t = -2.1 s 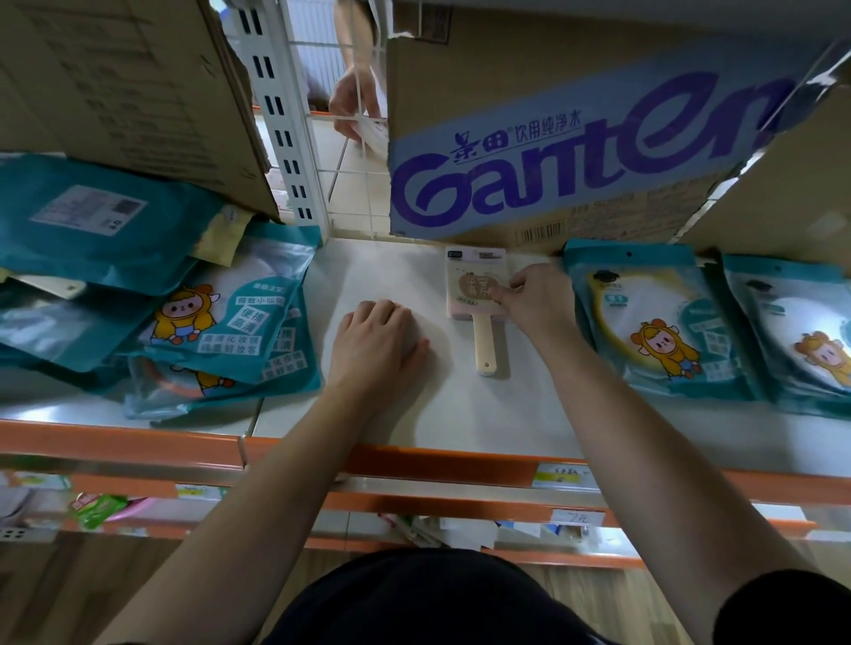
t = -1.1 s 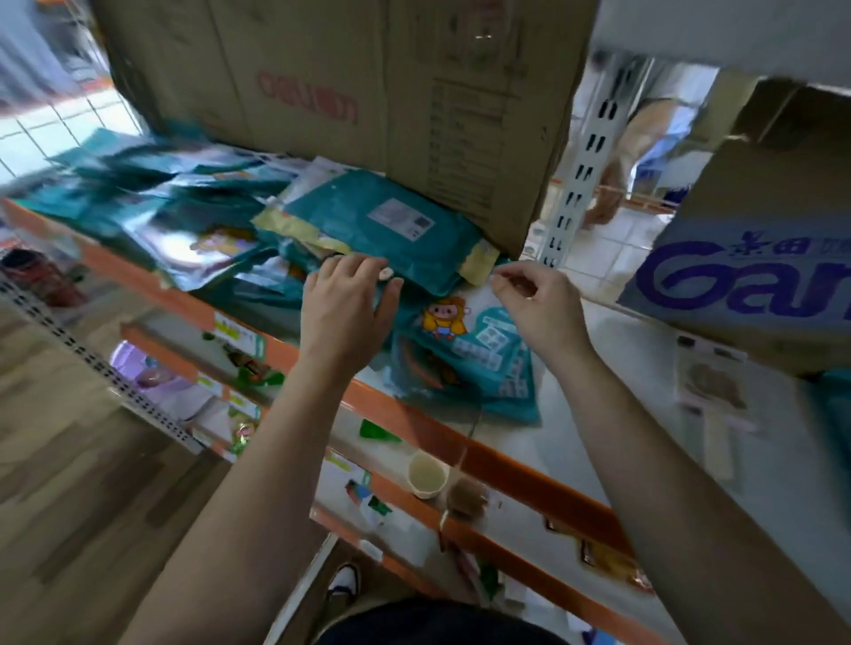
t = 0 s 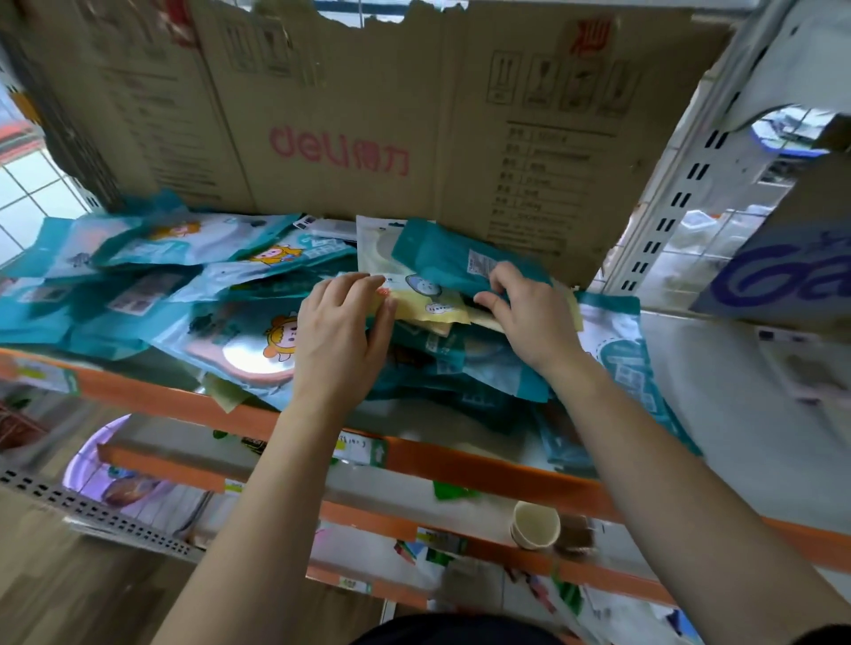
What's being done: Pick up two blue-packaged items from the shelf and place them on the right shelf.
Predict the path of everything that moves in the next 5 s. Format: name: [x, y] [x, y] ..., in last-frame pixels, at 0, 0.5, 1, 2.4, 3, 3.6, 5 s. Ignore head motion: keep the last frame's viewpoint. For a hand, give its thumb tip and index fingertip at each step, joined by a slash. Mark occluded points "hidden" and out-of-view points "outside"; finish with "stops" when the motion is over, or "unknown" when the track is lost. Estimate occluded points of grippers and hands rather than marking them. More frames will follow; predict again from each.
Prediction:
teal packaged round mirror, pale rim: [465, 263] [569, 189] [573, 251] [438, 237] [454, 250] [476, 269] outside
teal packaged round mirror, dark blue rim: [193, 239] [193, 239] [193, 239] [182, 231] [236, 251] [266, 264] [821, 439]
left hand: [387, 297]/[377, 282] [412, 278]/[400, 263] [427, 273]/[412, 257] [168, 227]/[168, 238] [181, 269]/[149, 267] [225, 274]/[218, 257] [824, 414]/[825, 407]
right hand: [476, 292]/[499, 295] [640, 173]/[638, 191] [622, 254]/[616, 254] [478, 215]/[468, 223] [500, 237]/[492, 248] [525, 258]/[515, 269] outside

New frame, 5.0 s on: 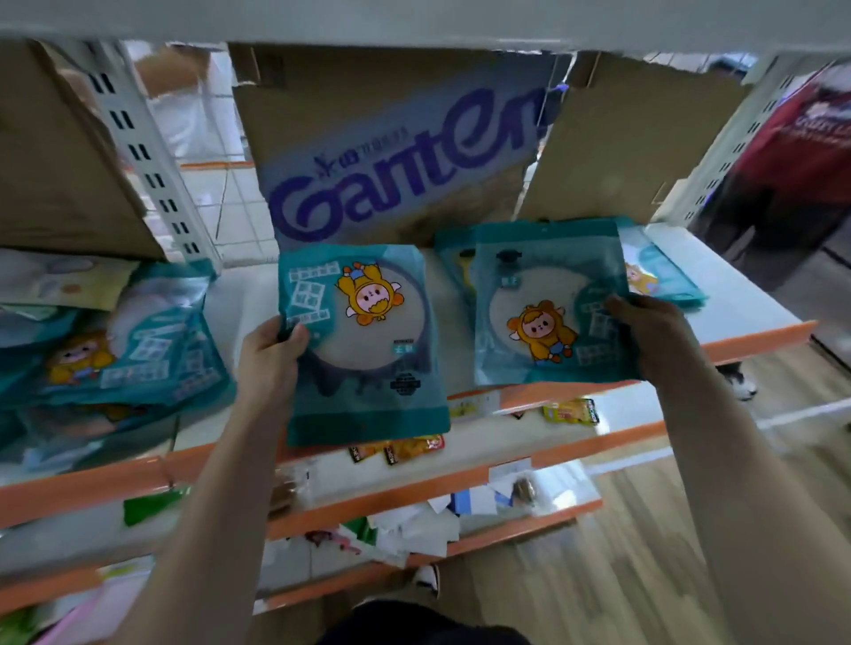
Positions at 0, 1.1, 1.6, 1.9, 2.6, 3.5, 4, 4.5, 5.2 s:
teal packaged round mirror, pale rim: [552, 303] [507, 277] [510, 281] [502, 281] stops
teal packaged round mirror, dark blue rim: [362, 339] [419, 301] [447, 300] [481, 311] [563, 230] [653, 237] [641, 252] [639, 258] [655, 257]
left hand: [301, 324]/[308, 317] [348, 300]/[351, 291] [368, 295]/[377, 282] [444, 270]/[443, 273] [484, 244]/[432, 205] [507, 312]/[480, 293] [502, 320]/[466, 302] [512, 315]/[474, 307] [343, 323]/[310, 318]
right hand: [603, 301]/[594, 302] [540, 264]/[554, 261] [541, 266]/[558, 257] [515, 229]/[500, 243] [592, 268]/[563, 273] [673, 246]/[666, 250] [658, 257]/[659, 261] [663, 256]/[670, 237] [439, 289]/[428, 281]

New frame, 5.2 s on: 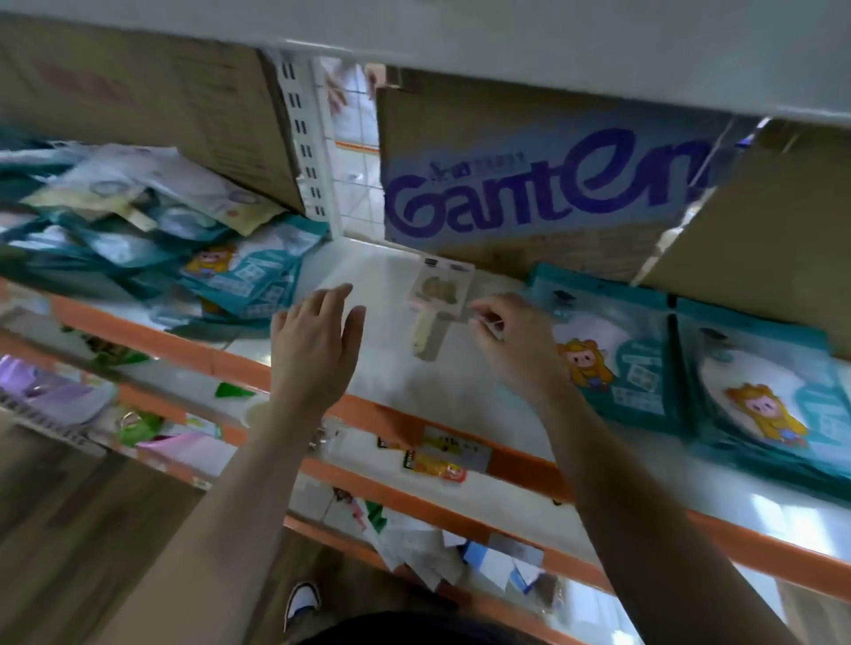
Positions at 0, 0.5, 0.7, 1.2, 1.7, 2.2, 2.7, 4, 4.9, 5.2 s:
teal packaged round mirror, dark blue rim: hidden [28, 163] [28, 163] [28, 163] [28, 163] [28, 163] [28, 163] [18, 171] [6, 142] outside
left hand: [357, 307]/[345, 293] [75, 264]/[81, 254] outside/[1, 238] outside outside outside outside outside outside outside
right hand: [475, 316]/[470, 305] [234, 262]/[234, 252] [148, 240]/[147, 234] [43, 135]/[44, 134] outside outside outside outside/[49, 163] outside/[7, 126] outside

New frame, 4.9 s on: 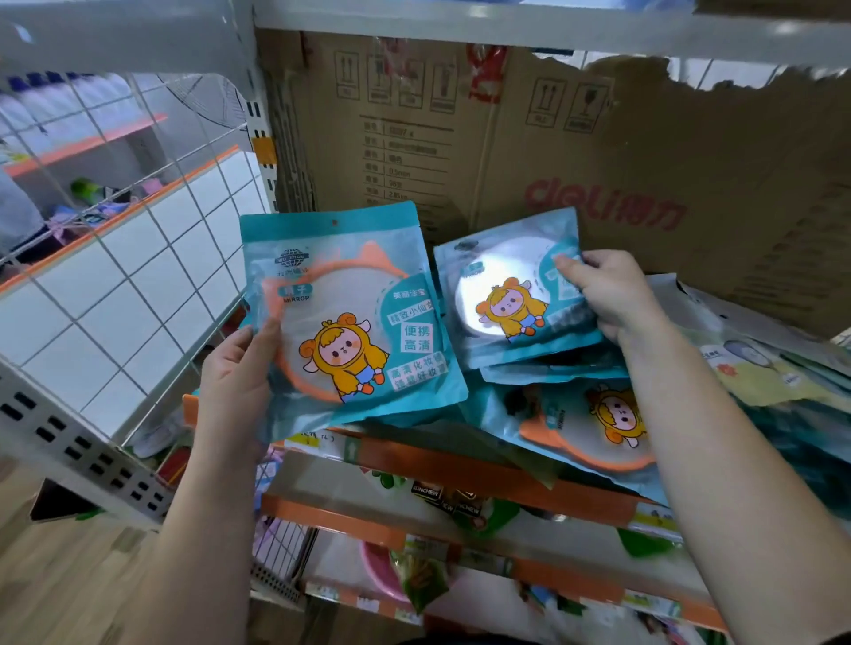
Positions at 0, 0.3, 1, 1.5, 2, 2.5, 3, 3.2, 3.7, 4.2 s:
teal packaged round mirror, orange rim: [348, 319] [437, 301] outside outside outside outside outside outside outside outside
teal packaged round mirror, dark blue rim: [516, 289] [596, 297] outside outside outside outside outside outside outside outside
left hand: [279, 313]/[299, 326] [366, 293]/[384, 303] outside outside outside outside outside outside outside outside
right hand: [553, 260]/[550, 273] [655, 266]/[637, 276] outside outside outside outside outside outside outside outside

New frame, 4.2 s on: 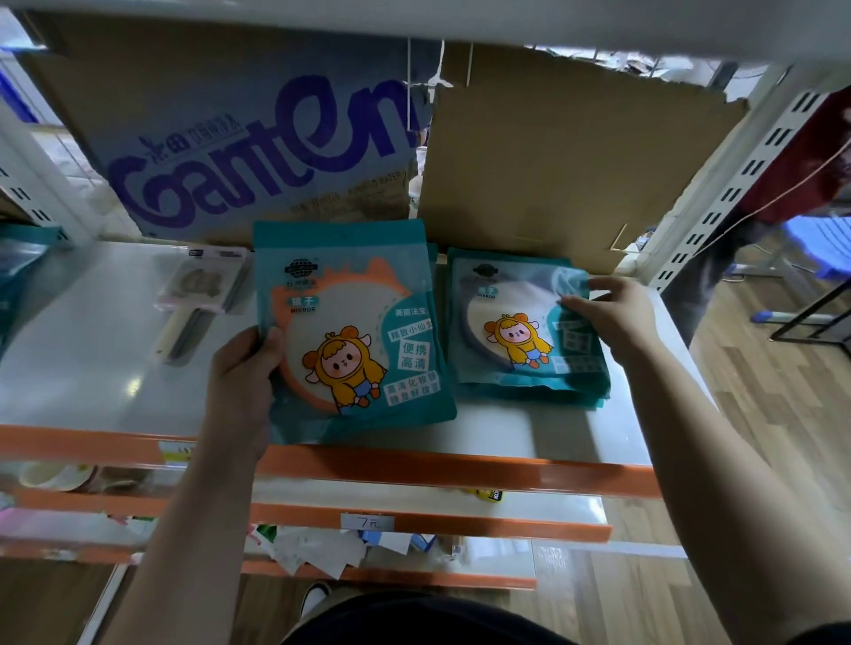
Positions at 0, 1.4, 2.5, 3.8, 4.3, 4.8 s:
teal packaged round mirror, orange rim: [351, 330] [512, 285] [522, 303] hidden hidden hidden
left hand: [279, 331]/[298, 327] [464, 252]/[471, 270] [478, 290]/[457, 294] outside outside outside
right hand: [560, 297]/[578, 284] [616, 381]/[609, 379] [619, 380]/[609, 375] outside/[16, 359] outside outside

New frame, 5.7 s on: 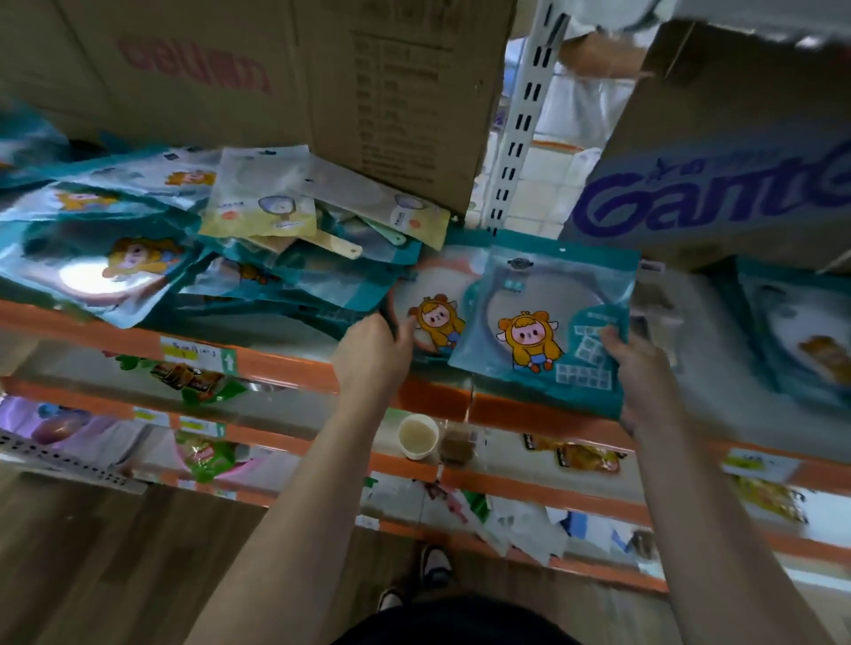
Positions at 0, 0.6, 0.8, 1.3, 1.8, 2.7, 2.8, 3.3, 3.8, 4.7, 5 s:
teal packaged round mirror, gray-blue rim: [548, 319] [627, 330] [713, 312] outside [831, 331] hidden hidden hidden hidden hidden hidden
teal packaged round mirror, orange rim: [436, 303] [486, 299] [548, 280] [697, 296] [725, 304] [846, 317] [848, 321] [850, 330] outside hidden hidden
left hand: [410, 312]/[387, 334] [457, 306]/[451, 305] [503, 307]/[509, 302] [654, 326]/[659, 322] [690, 336]/[685, 330] [806, 325]/[803, 322] [817, 328]/[804, 329] [825, 337]/[795, 333] [820, 338]/[776, 342] [376, 388]/[349, 377] [162, 392]/[145, 383]
right hand: [601, 327]/[588, 326] [692, 349]/[675, 347] [789, 341]/[776, 339] outside outside outside outside outside outside [500, 354]/[490, 343] [321, 326]/[319, 322]

